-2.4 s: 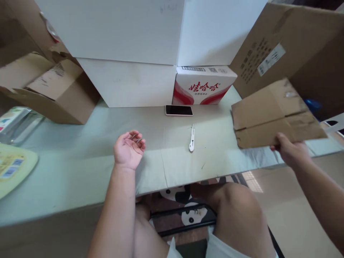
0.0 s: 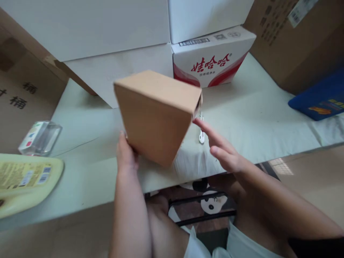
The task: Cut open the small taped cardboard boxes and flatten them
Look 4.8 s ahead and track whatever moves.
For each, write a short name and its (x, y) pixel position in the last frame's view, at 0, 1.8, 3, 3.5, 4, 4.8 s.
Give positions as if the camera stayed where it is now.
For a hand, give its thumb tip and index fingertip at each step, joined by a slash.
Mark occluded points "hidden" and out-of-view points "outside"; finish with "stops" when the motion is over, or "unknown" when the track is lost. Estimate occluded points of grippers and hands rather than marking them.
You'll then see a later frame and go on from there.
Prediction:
small brown cardboard box: (156, 116) (177, 135) hidden (193, 148) (174, 132) (169, 131)
white utility knife: (202, 132) (243, 139) (216, 124) (211, 122) (205, 119) (205, 119)
left hand: (121, 129)/(136, 131) (142, 130)/(144, 123) unknown
right hand: (207, 151)/(192, 123) (252, 138)/(239, 139) (211, 138)/(207, 129) (204, 170)/(194, 139) (202, 148)/(207, 148) (203, 145)/(201, 142)

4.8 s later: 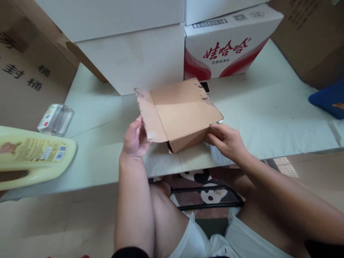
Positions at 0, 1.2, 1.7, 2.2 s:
small brown cardboard box: (177, 115) (181, 128) (188, 120) outside
left hand: (145, 116)/(154, 114) (143, 115)/(146, 114) (140, 113)/(146, 113) (143, 116)/(148, 116)
right hand: (209, 135)/(207, 132) (226, 123)/(224, 128) (234, 129)/(231, 131) (328, 75)/(338, 76)

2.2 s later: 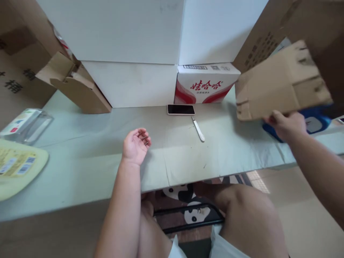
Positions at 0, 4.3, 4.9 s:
small brown cardboard box: (78, 86) (148, 106) (167, 127)
left hand: (137, 130)/(142, 131) (124, 130)/(129, 133) (123, 134)/(133, 138)
right hand: (269, 114)/(274, 115) (190, 147)/(187, 139) (183, 151)/(186, 145)

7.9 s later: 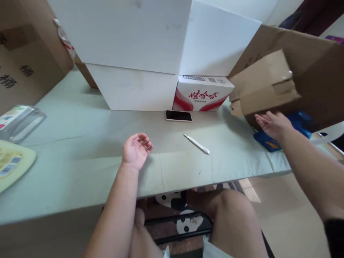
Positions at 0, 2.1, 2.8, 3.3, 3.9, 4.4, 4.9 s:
small brown cardboard box: (86, 73) hidden (202, 140) (203, 142) (175, 125) (195, 121) (176, 118)
left hand: (138, 136)/(143, 138) (94, 143)/(103, 137) (158, 132)/(160, 139) (160, 134)/(148, 120) (135, 130)/(140, 129) (151, 137)/(159, 138) (149, 136)/(156, 130)

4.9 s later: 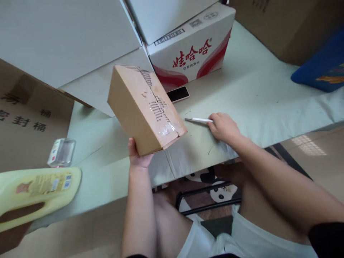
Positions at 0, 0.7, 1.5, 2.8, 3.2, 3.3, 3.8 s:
small brown cardboard box: (145, 109) (138, 109) (137, 107) (139, 108) (131, 105) (129, 107) (165, 120)
white utility knife: (203, 120) (189, 130) (189, 129) (186, 133) (192, 126) (197, 120) (209, 125)
left hand: (130, 137)/(143, 125) (130, 135)/(137, 126) (129, 136)/(137, 125) (131, 136)/(137, 124) (121, 135)/(134, 123) (120, 134)/(134, 124) (133, 132)/(151, 133)
right hand: (208, 122)/(208, 124) (201, 135)/(192, 132) (201, 135)/(192, 131) (195, 139)/(188, 133) (205, 132)/(196, 127) (208, 128)/(200, 124) (192, 143)/(187, 128)

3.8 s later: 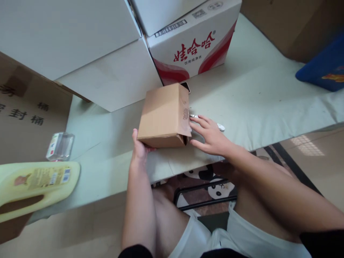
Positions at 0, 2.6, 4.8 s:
small brown cardboard box: hidden (13, 94) (120, 147)
left hand: (131, 128)/(150, 130) (147, 136)/(151, 137) (108, 148)/(133, 142)

